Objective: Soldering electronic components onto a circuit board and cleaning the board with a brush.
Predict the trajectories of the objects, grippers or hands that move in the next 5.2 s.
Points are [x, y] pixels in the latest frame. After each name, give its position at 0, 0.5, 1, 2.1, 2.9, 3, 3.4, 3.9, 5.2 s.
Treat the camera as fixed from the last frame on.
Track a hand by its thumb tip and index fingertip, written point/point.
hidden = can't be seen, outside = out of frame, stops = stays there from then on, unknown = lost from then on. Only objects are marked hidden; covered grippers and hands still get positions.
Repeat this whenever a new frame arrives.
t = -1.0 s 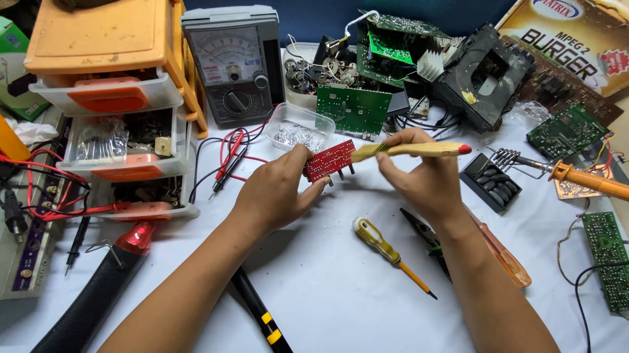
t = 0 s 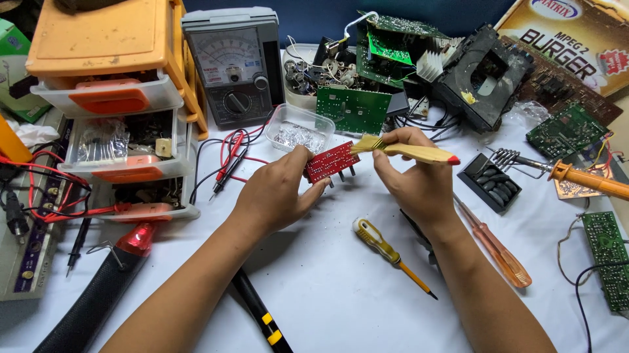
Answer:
small red circuit board: [332, 162] [332, 163] [330, 164] [330, 164] [330, 158] [331, 159] [336, 159] [347, 167] [369, 185]
wooden paintbrush with red tip: [404, 150] [401, 150] [386, 160] [380, 163] [386, 230] [382, 241] [361, 289] stops
left hand: [322, 186]/[311, 162] [320, 187]/[311, 163] [320, 187]/[311, 163] [319, 188]/[310, 166] [324, 179]/[304, 165] [324, 179]/[306, 164] [326, 179]/[314, 159] [325, 182]/[332, 183] [315, 179]/[322, 171]
right hand: [376, 152]/[383, 140] [368, 154]/[376, 140] [347, 168]/[355, 150] [343, 169]/[349, 153] [383, 249]/[402, 247] [377, 260]/[388, 257] [364, 253]/[363, 241] [359, 158]/[367, 140] [381, 183]/[365, 160]

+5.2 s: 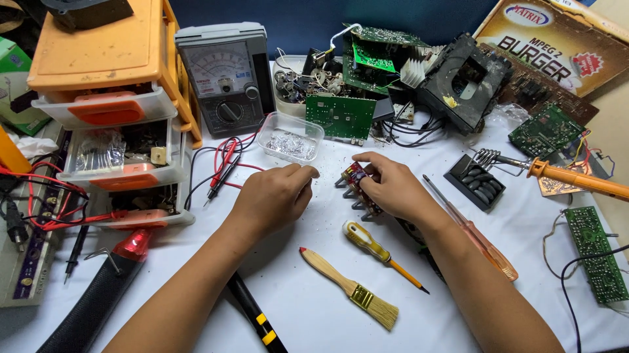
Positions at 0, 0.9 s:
right hand: [369, 185]/[354, 163] [359, 196]/[358, 170]

